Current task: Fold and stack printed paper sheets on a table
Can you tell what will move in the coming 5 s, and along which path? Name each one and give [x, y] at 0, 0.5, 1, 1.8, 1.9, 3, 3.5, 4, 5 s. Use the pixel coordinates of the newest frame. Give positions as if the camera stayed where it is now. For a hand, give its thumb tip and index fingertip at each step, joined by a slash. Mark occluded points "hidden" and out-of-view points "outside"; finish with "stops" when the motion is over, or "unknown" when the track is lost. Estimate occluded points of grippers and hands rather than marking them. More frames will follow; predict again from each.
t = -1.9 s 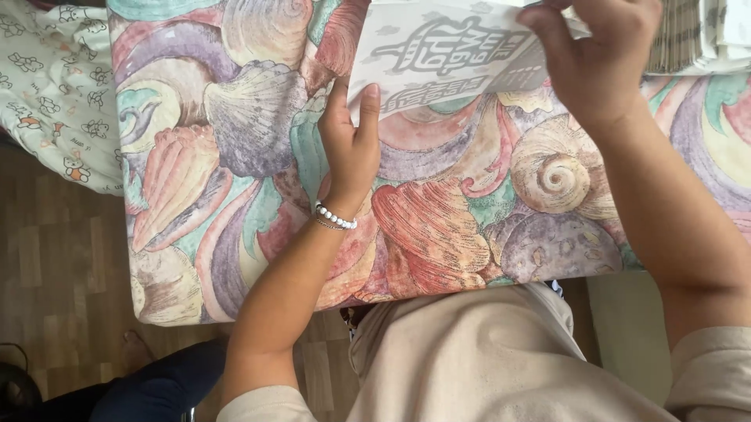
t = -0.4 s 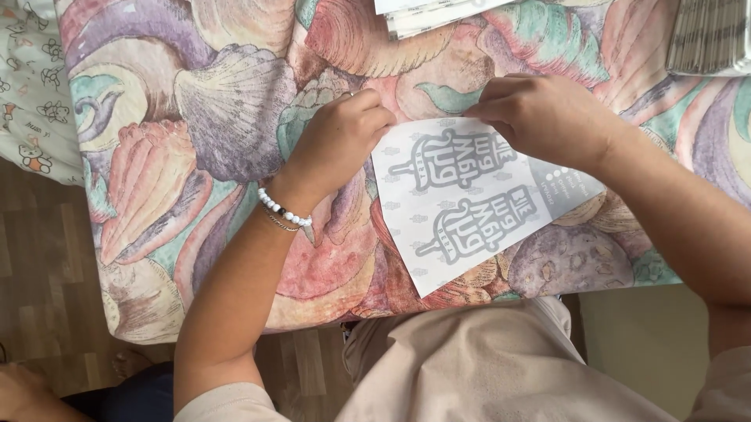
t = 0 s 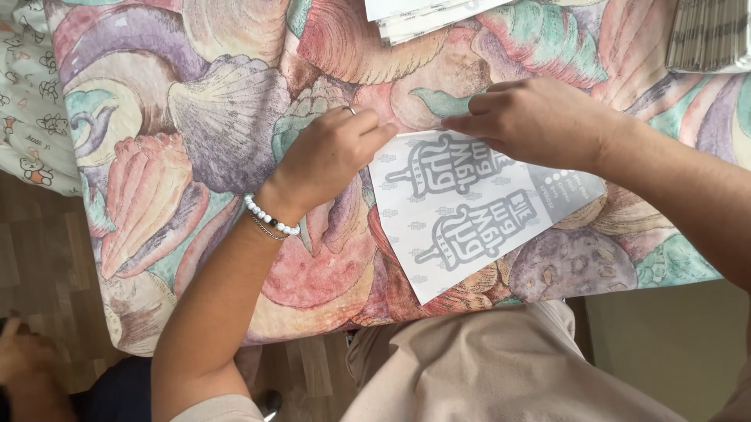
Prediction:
printed shawarma wrapper sheet: [475, 209] [471, 207] [475, 206] [482, 200] [479, 200] [479, 201] [478, 200] [480, 205] [488, 195]
left hand: [385, 136]/[388, 132] [392, 141]/[380, 151] [374, 147]/[370, 151] [401, 168]/[418, 134] [402, 166]/[418, 133] [410, 158]/[452, 131] [411, 159]/[451, 131] [421, 167]/[444, 131] [409, 157]/[430, 135]
right hand: [475, 140]/[442, 125] [483, 130]/[425, 132] [472, 132]/[407, 131] [564, 106]/[505, 120] [582, 107]/[522, 112] [555, 126]/[483, 119] [569, 134]/[553, 119] [479, 151]/[477, 143] [588, 135]/[585, 137]

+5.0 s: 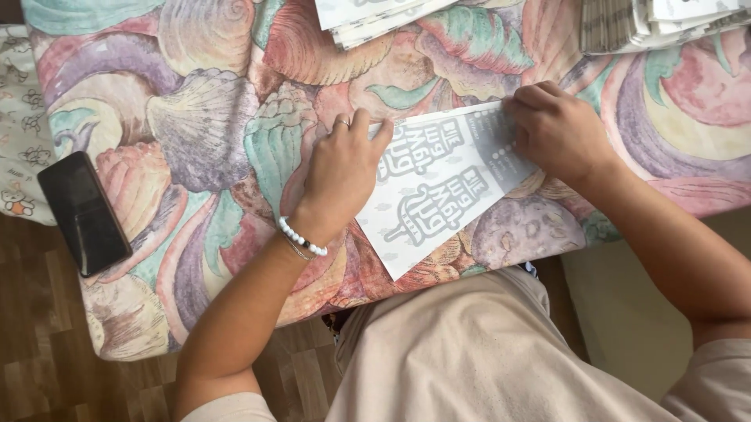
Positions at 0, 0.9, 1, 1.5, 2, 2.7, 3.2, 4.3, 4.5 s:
printed shawarma wrapper sheet: [444, 178] [518, 75] [485, 92] [467, 96] [477, 124] [465, 126] [460, 125] [483, 127] [475, 127]
left hand: [368, 148]/[385, 127] [428, 103]/[419, 103] [410, 111]/[399, 110] [417, 124]/[417, 113] [317, 177]/[366, 82] [374, 129]/[374, 115] [369, 123]/[368, 114] [397, 185]/[403, 182] [392, 187]/[399, 182]
right hand: [522, 117]/[521, 120] [572, 112]/[570, 45] [545, 111]/[541, 68] [501, 106]/[501, 96] [557, 96]/[574, 97] [463, 70]/[479, 84] [443, 90]/[438, 61] [437, 204]/[427, 191] [434, 199]/[429, 187]

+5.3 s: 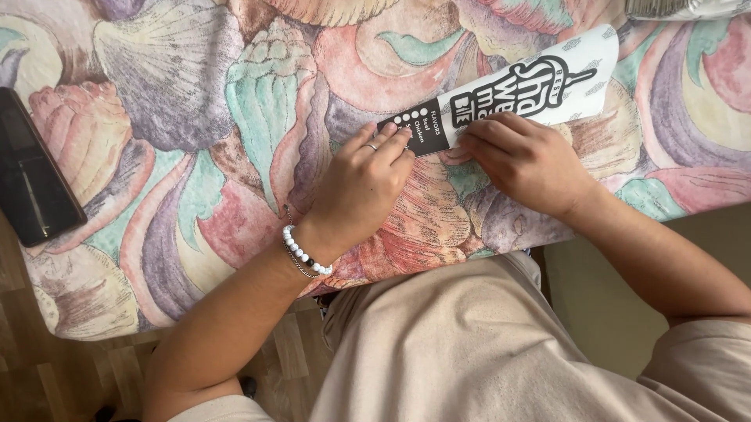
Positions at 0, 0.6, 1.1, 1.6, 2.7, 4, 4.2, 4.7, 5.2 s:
left hand: [406, 162]/[411, 158] [411, 155]/[412, 155] [415, 156]/[422, 151] [412, 154]/[422, 150] [407, 166]/[421, 146] [399, 156]/[430, 140] [409, 155]/[433, 134] [419, 154]/[434, 136] [418, 153]/[436, 135]
right hand: [466, 146]/[464, 143] [516, 132]/[509, 129] [465, 148]/[464, 145] [501, 138]/[500, 131] [564, 119]/[549, 118] [552, 123]/[547, 120] [578, 114]/[557, 112] [540, 117]/[523, 121] [562, 112]/[548, 116]

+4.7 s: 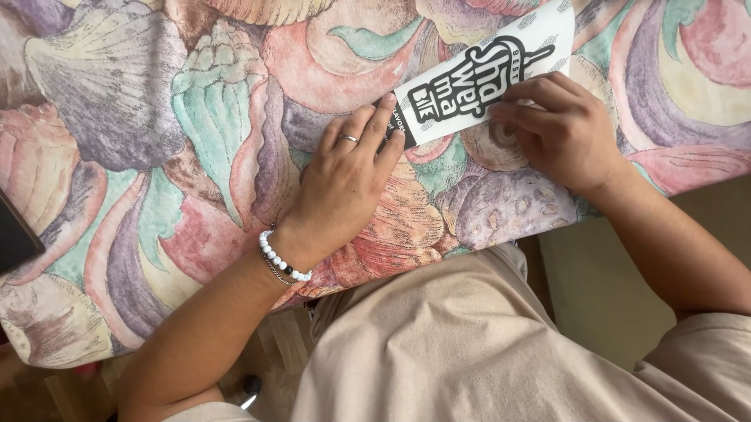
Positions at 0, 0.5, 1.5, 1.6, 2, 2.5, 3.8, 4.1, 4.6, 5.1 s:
printed shawarma wrapper sheet: [469, 82] [469, 80] [467, 82] [465, 78] [459, 86] [469, 80] [501, 70] [471, 79] [488, 65] [475, 73]
left hand: [383, 155]/[398, 134] [382, 153]/[401, 133] [382, 152]/[399, 132] [382, 153]/[402, 129] [382, 153]/[401, 132] [389, 160]/[440, 131] [370, 150]/[398, 136] [366, 160]/[414, 144] [380, 167]/[428, 136] [365, 158]/[404, 139]
right hand: [509, 105]/[492, 111] [533, 98]/[519, 104] [479, 106]/[452, 89] [442, 99]/[412, 87] [534, 19]/[491, 32] [490, 128]/[486, 116] [414, 98]/[393, 89] [527, 35]/[492, 29] [479, 108]/[461, 85] [553, 97]/[543, 107]

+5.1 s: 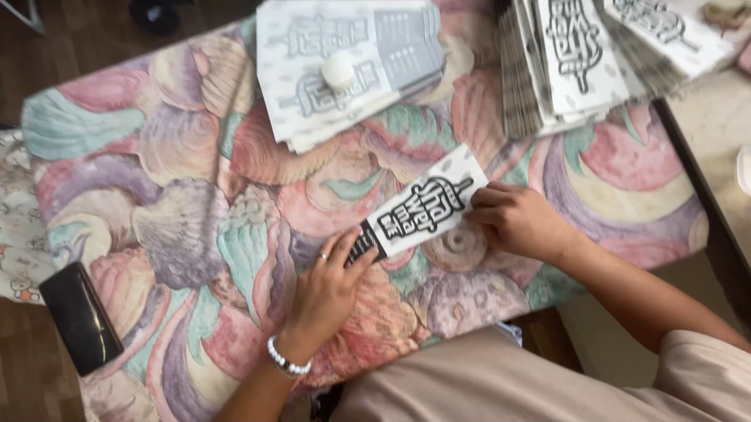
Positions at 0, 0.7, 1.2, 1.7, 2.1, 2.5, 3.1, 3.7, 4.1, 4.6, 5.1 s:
printed shawarma wrapper sheet: [417, 209] [414, 210] [414, 210] [420, 227] [402, 216] [478, 187] [573, 57] stops
left hand: [348, 269]/[376, 253] [346, 266]/[368, 252] [374, 224]/[364, 213] [368, 236]/[361, 235] [383, 214]/[378, 212] [356, 185]/[351, 187] [308, 145]/[296, 125] [293, 132]/[284, 138] [280, 125]/[277, 119] [292, 127]/[282, 113] [294, 131]/[269, 98]
right hand: [481, 217]/[477, 223] [446, 179]/[425, 175] [433, 181]/[424, 175] [477, 206]/[486, 201] [410, 215]/[431, 215] [501, 159]/[484, 162] [428, 43]/[424, 41] [328, 119]/[319, 122] [323, 110]/[326, 112] [331, 96]/[324, 90] [299, 140]/[298, 115]

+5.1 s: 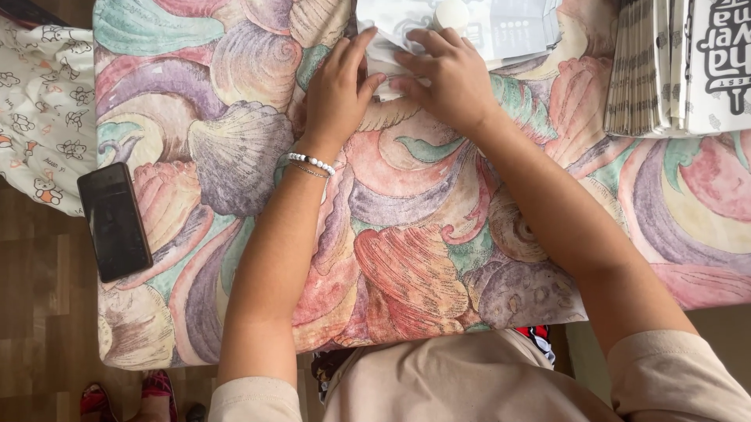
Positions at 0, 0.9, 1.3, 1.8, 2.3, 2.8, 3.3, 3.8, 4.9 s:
printed shawarma wrapper sheet: [452, 23] [449, 24] [451, 31] [446, 28] outside [440, 47] [435, 100] stops
small white round jar: [452, 14] [452, 14] [452, 14] [471, 6] outside [468, 8] [448, 17] stops
left hand: [383, 75]/[372, 29] [384, 70]/[389, 61] [385, 66]/[384, 45] [389, 52]/[357, 58] outside/[361, 15] [354, 52]/[365, 64] [364, 137]/[308, 77] [350, 131]/[352, 118] [353, 137]/[340, 118]
right hand: [390, 82]/[395, 56] [401, 70]/[410, 53] [403, 70]/[416, 54] unknown

